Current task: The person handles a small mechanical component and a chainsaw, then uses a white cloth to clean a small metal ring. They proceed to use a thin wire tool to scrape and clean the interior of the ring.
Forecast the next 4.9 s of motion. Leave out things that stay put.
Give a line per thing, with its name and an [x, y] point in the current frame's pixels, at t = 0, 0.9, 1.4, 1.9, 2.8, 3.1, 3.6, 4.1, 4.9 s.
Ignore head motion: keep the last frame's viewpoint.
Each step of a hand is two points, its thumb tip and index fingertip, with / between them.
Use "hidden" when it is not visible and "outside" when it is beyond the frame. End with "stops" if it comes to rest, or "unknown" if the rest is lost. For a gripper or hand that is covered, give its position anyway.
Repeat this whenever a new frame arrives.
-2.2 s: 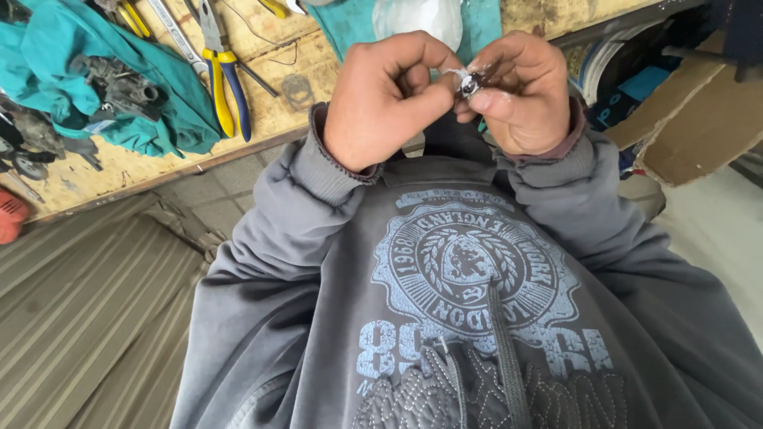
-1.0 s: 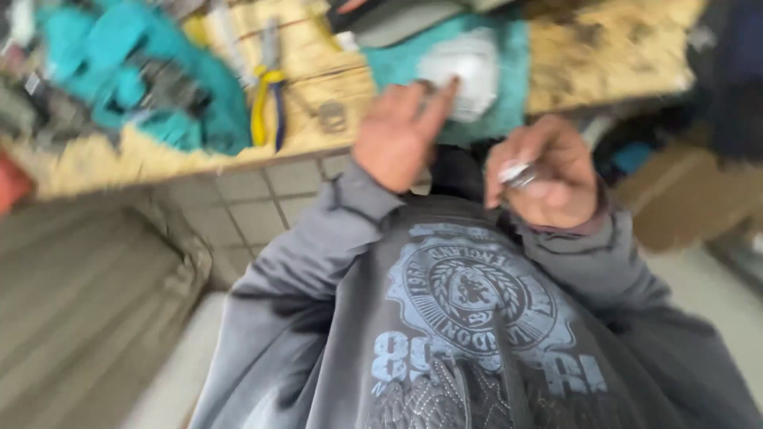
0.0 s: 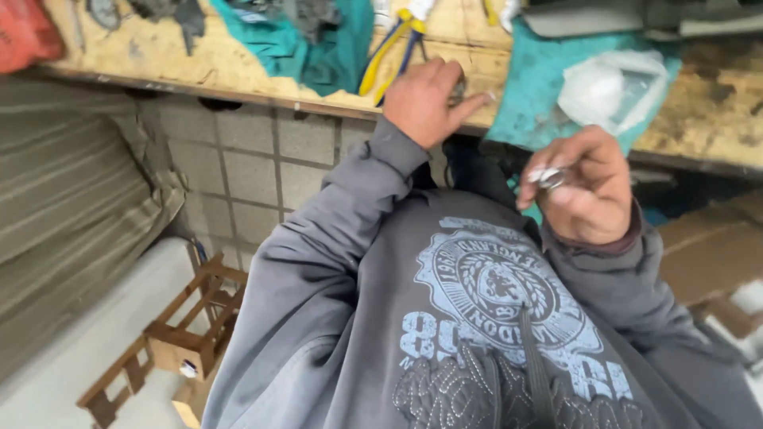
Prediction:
small shiny metal ring component: [550, 179] [547, 103] [561, 94] [556, 121] [584, 142] [579, 139] [573, 135] [568, 134] [567, 132]
thin bent wire: hidden [447, 119] [482, 161] [539, 106] [593, 141] [586, 138] [574, 136] [569, 135] [562, 135]
left hand: [485, 95]/[455, 82] [378, 146]/[396, 135] [438, 181]/[450, 150] [520, 144]/[527, 128] [472, 168]/[543, 140] [483, 160]/[532, 135] [490, 156]/[530, 131] [490, 157]/[522, 133] [493, 154]/[526, 128]
right hand: [561, 190]/[564, 168] [559, 115]/[565, 89] [573, 107]/[584, 72] [565, 137]/[575, 112] [591, 158]/[599, 131] [585, 155]/[597, 123] [577, 153]/[588, 129] [574, 148]/[584, 124] [574, 143]/[581, 121]

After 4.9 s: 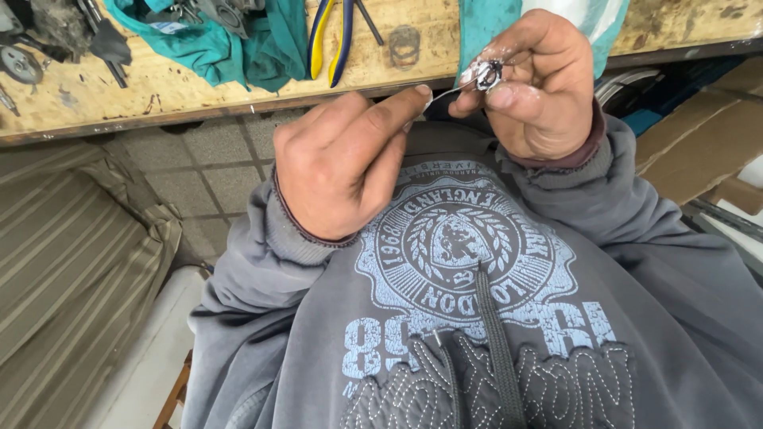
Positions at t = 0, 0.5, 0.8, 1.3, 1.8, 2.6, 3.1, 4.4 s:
thin bent wire: [436, 98] [433, 100] [431, 99] [431, 96] [427, 97] [425, 98] [423, 96] [420, 103]
left hand: [399, 127]/[420, 89] [397, 130]/[417, 93] [395, 129]/[416, 91] [399, 126]/[411, 93] [396, 125]/[415, 89] [394, 128]/[412, 88] [393, 125]/[405, 93] [388, 137]/[402, 94]

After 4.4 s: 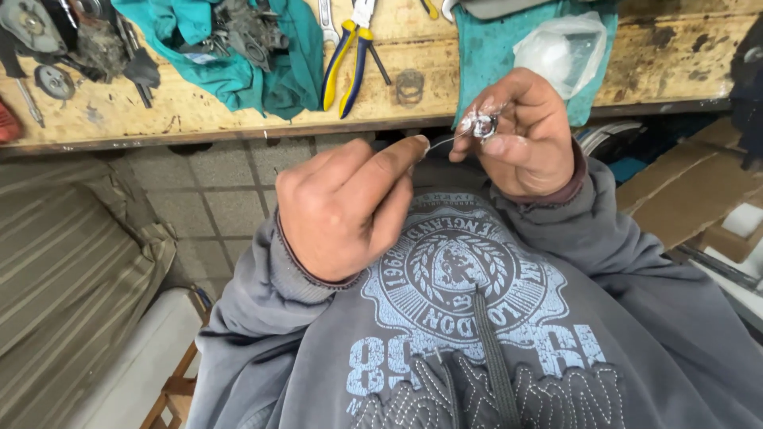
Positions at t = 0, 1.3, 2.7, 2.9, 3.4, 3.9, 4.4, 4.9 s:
small shiny metal ring component: [483, 125] [483, 124] [482, 127] [482, 124] [486, 140] [560, 315] [477, 149] [471, 144]
thin bent wire: [434, 145] [438, 143] [436, 146] [436, 150] [419, 152] [390, 158] [418, 169] [426, 150]
left hand: [404, 172]/[420, 137] [409, 182]/[427, 137] [399, 182]/[425, 141] [399, 184]/[423, 145] [386, 175]/[401, 140] [370, 171]/[371, 137] [440, 176]/[430, 143] [445, 165]/[438, 140]
right hand: [492, 142]/[490, 113] [493, 137]/[502, 112] [491, 143]/[490, 112] [490, 137]/[489, 109] [500, 153]/[492, 122] [576, 311]/[565, 286] [492, 166]/[487, 140] [482, 160]/[483, 133]

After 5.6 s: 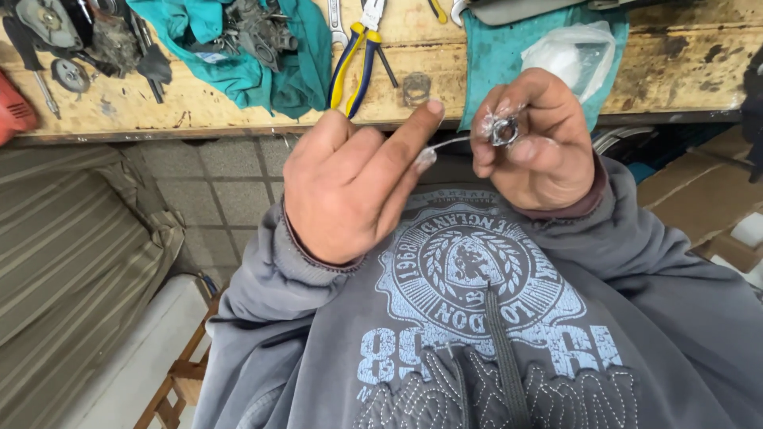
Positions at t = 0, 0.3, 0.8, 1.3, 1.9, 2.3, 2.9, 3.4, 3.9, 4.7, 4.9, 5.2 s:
small shiny metal ring component: [504, 130] [506, 125] [503, 124] [502, 123] [522, 116] [516, 119] [503, 119] [499, 123] [498, 125] [502, 126] stops
thin bent wire: [440, 144] [445, 151] [453, 139] [450, 137] [427, 135] [446, 149] [455, 147] [450, 136] stops
left hand: [420, 162]/[434, 103] [406, 164]/[436, 129] [407, 166]/[442, 128] [416, 164]/[437, 127] [405, 150]/[403, 120] [415, 169]/[427, 141] [435, 160]/[434, 146] [431, 151]/[438, 131] [432, 150]/[436, 131] [428, 151]/[429, 134] stops
right hand: [519, 144]/[509, 117] [520, 141]/[513, 116] [518, 142]/[509, 116] [516, 136]/[504, 114] [543, 126]/[524, 112] [536, 124]/[516, 113] [524, 130]/[508, 108] [517, 134]/[502, 113] [517, 134]/[504, 111] [521, 134]/[512, 101] [519, 139]/[506, 118] [517, 135]/[516, 103]

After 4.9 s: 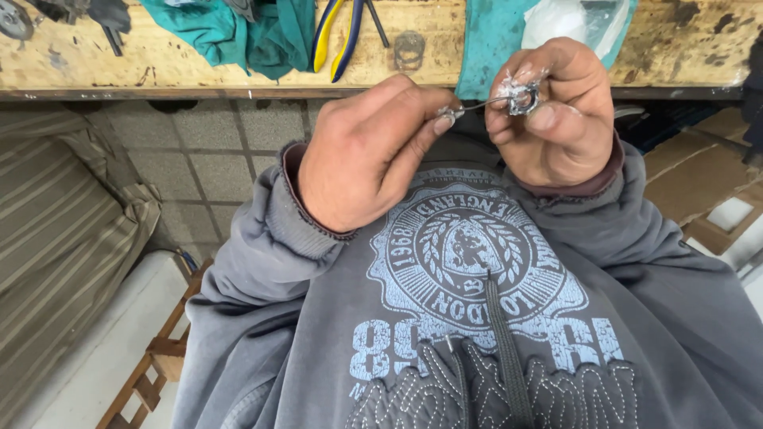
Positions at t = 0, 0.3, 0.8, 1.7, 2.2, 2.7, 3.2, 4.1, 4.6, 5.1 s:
right hand: [540, 113]/[527, 89] [536, 108]/[538, 72] [543, 115]/[522, 94] [554, 116]/[523, 104] [544, 122]/[527, 100] [534, 124]/[523, 100] [533, 115]/[537, 79] [523, 120]/[522, 93] [525, 106]/[533, 81] [534, 112]/[539, 86]

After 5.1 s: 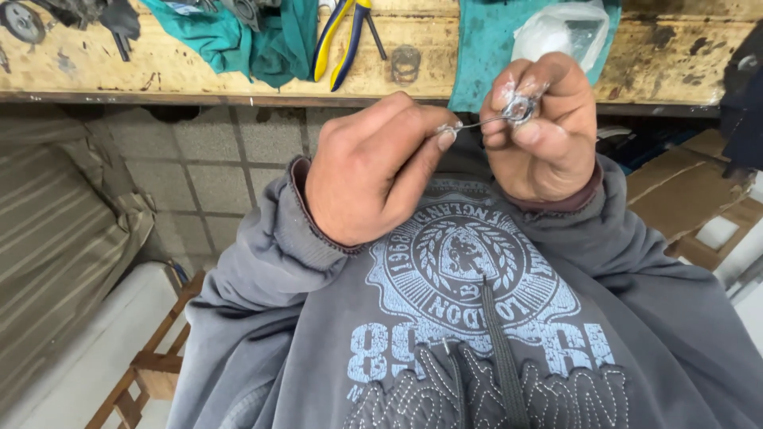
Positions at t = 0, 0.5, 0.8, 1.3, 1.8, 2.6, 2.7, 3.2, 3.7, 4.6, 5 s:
small shiny metal ring component: [519, 110] [515, 118] [528, 124] [534, 147] [517, 128] [513, 124] [516, 125] [520, 128] [515, 132] stops
thin bent wire: [464, 127] [462, 129] [457, 129] [476, 157] [470, 135] [463, 134] [463, 132] [465, 142] [464, 139] [464, 143] [463, 136]
left hand: [445, 139]/[451, 122] [442, 140]/[444, 126] [425, 144]/[438, 125] [426, 171]/[460, 141] [431, 158]/[458, 123] [427, 156]/[449, 124] [427, 152]/[450, 121] [424, 160]/[451, 129] [426, 159]/[446, 127] [431, 160]/[451, 127] [432, 156]/[452, 123]
right hand: [527, 127]/[532, 103] [516, 134]/[525, 112] [540, 142]/[543, 100] [538, 167]/[550, 126] [521, 149]/[533, 120] [522, 138]/[520, 115] [526, 140]/[523, 114] [539, 140]/[524, 117] [535, 149]/[526, 111] [535, 141]/[515, 123] [538, 136]/[514, 121]

